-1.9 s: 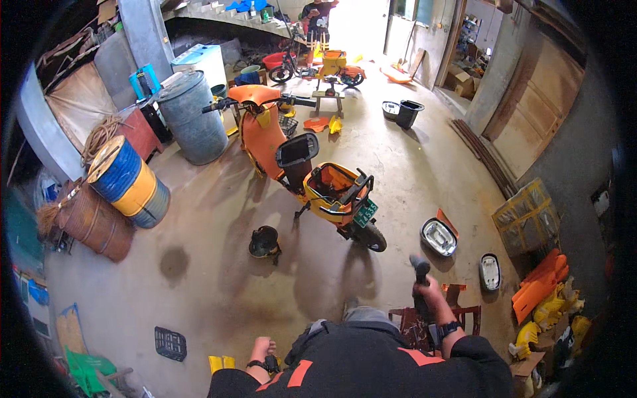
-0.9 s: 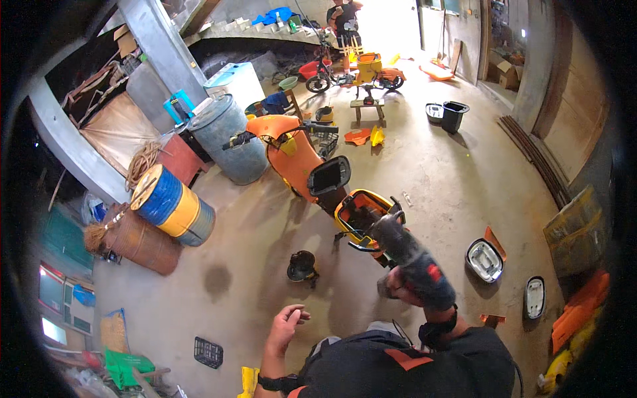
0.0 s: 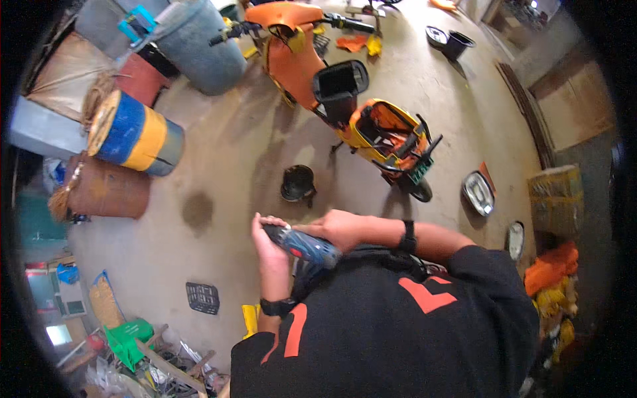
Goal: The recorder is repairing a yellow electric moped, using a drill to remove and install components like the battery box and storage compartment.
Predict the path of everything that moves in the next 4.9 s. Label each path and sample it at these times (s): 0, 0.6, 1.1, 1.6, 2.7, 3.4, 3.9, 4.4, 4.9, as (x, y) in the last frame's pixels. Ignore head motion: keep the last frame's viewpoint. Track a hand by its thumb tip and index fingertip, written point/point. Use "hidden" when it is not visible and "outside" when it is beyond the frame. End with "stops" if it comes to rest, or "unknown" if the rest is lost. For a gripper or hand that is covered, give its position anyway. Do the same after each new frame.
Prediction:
blue and black cordless drill: (307, 247) (285, 205) (300, 169) (302, 159) (224, 156) (331, 237) (374, 304) hidden hidden
left hand: (257, 215)/(266, 222) (261, 178)/(266, 181) (283, 144)/(288, 148) (286, 138)/(296, 139) (215, 79)/(204, 101) (306, 136)/(303, 152) (343, 178)/(339, 189) (423, 212)/(419, 213) (445, 260)/(442, 259)
right hand: (327, 255)/(296, 229) (299, 212)/(283, 189) (319, 176)/(305, 150) (315, 165)/(307, 141) (219, 171)/(229, 126) (324, 257)/(344, 224) (368, 307)/(378, 301) (332, 345)/(333, 344) (353, 371)/(352, 370)

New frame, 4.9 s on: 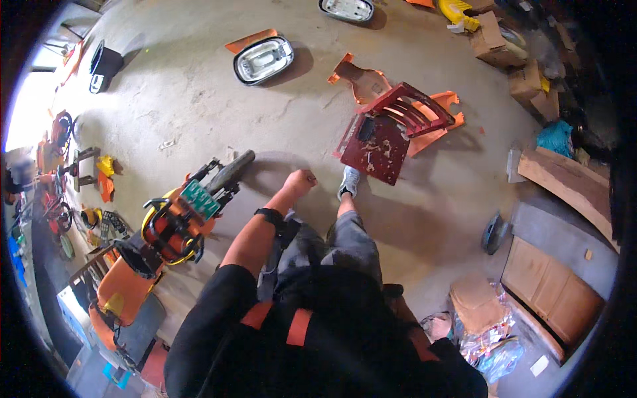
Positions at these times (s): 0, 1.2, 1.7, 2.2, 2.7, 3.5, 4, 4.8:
blue and black cordless drill: hidden (431, 202) hidden hidden hidden hidden hidden (329, 126)
left hand: (315, 180)/(314, 179) (277, 232)/(279, 234) (316, 306)/(316, 300) (343, 315)/(344, 311) (381, 299)/(380, 296) (403, 255)/(401, 250) (392, 254)/(394, 253) (299, 324)/(299, 320)
right hand: (407, 307)/(407, 304) (426, 207)/(427, 208) (418, 179)/(421, 175) (340, 195)/(343, 184) (284, 210)/(285, 201) (232, 236)/(230, 229) (223, 237)/(222, 232) (325, 148)/(328, 142)

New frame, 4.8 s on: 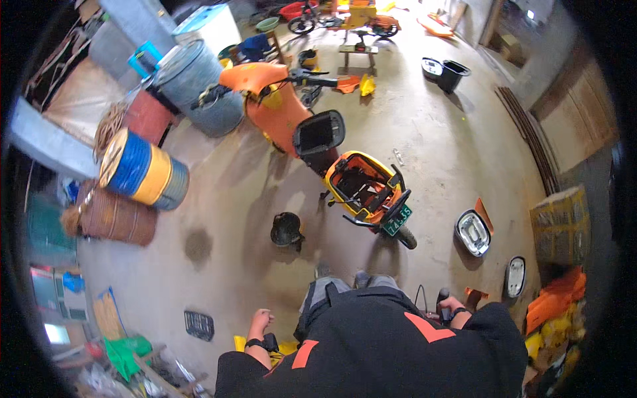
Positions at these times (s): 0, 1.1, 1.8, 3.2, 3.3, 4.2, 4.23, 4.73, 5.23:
blue and black cordless drill: (444, 302) hidden (378, 348) hidden hidden (498, 137) (498, 135) (480, 94) (455, 76)
left hand: (261, 311)/(263, 310) (296, 212)/(297, 214) (311, 217)/(310, 219) (427, 176)/(423, 179) (426, 167)/(422, 170) (432, 137)/(430, 141) (432, 136)/(430, 140) (411, 119)/(411, 123) (396, 85)/(395, 89)
right hand: (429, 304)/(430, 304) (330, 359)/(327, 361) (377, 342)/(378, 345) (495, 264)/(494, 267) (497, 247)/(496, 250) (498, 140)/(500, 142) (498, 139)/(499, 140) (481, 96)/(482, 97) (457, 77)/(458, 78)

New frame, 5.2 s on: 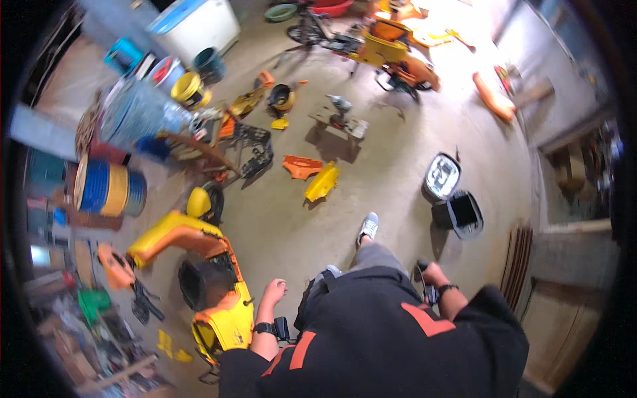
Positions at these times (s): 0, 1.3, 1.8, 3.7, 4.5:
blue and black cordless drill: (424, 271) (376, 129) (388, 253) (426, 355) outside
left hand: (282, 282)/(284, 281) (343, 190)/(338, 192) (380, 299)/(372, 301) (446, 336)/(447, 334) outside/(360, 397)
right hand: (421, 277)/(426, 274) (437, 171)/(436, 173) (438, 175)/(441, 176) (313, 255)/(317, 248) (261, 342)/(264, 337)

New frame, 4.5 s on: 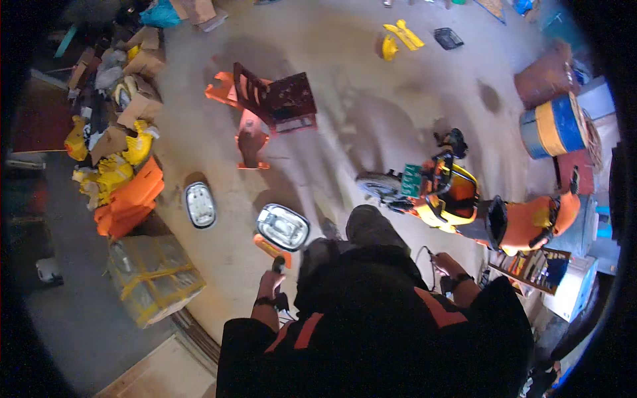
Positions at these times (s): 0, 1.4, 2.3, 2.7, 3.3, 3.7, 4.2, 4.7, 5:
blue and black cordless drill: (278, 267) (277, 102) hidden hidden hidden (315, 96) (315, 96) hidden hidden
left hand: (282, 277)/(276, 279) (275, 106)/(272, 95) (302, 85)/(301, 88) (383, 45)/(381, 47) (491, 100)/(489, 106) (498, 119)/(496, 123) (468, 138)/(467, 136) (456, 143)/(456, 145) (456, 141)/(456, 143)
right hand: (430, 257)/(429, 262) (389, 268)/(387, 269) (373, 189)/(367, 192) (360, 167)/(354, 167) (426, 127)/(422, 125) (459, 107)/(454, 103) (461, 117)/(463, 116) (471, 116)/(470, 113) (467, 118)/(465, 115)

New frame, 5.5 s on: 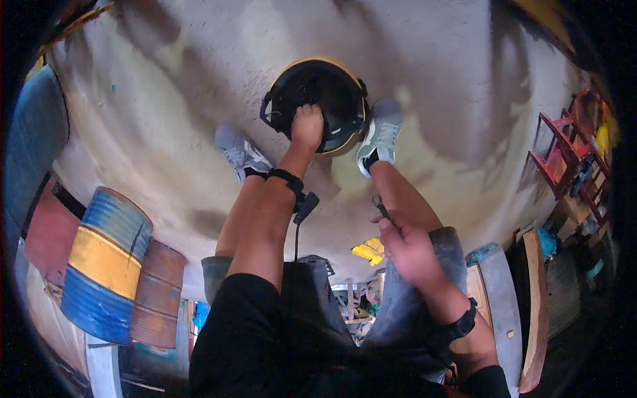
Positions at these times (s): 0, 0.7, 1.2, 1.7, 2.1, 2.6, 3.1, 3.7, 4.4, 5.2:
small metal ring wrench: (385, 213) (394, 214) (373, 219) (372, 225) (378, 225) (374, 226) (372, 227) (372, 229) (372, 227) (373, 289)
yellow helmet with black lining: (317, 105) (317, 107) (309, 103) (315, 105) (306, 105) (303, 108) (310, 102) (307, 103) (306, 102) (361, 167)
left hand: (314, 116)/(313, 111) (319, 108)/(314, 104) (306, 111)/(305, 114) (311, 105)/(312, 113) (307, 106)/(304, 102) (299, 114)/(296, 107) (302, 104)/(307, 109) (309, 104)/(303, 103) (307, 105)/(301, 101) (314, 234)/(311, 226)
right hand: (383, 225)/(375, 227) (389, 226)/(383, 225) (372, 232)/(367, 233) (369, 237)/(366, 237) (375, 235)/(371, 235) (372, 238)/(367, 233) (370, 237)/(366, 232) (371, 240)/(366, 234) (369, 238)/(365, 235) (363, 305)/(354, 295)

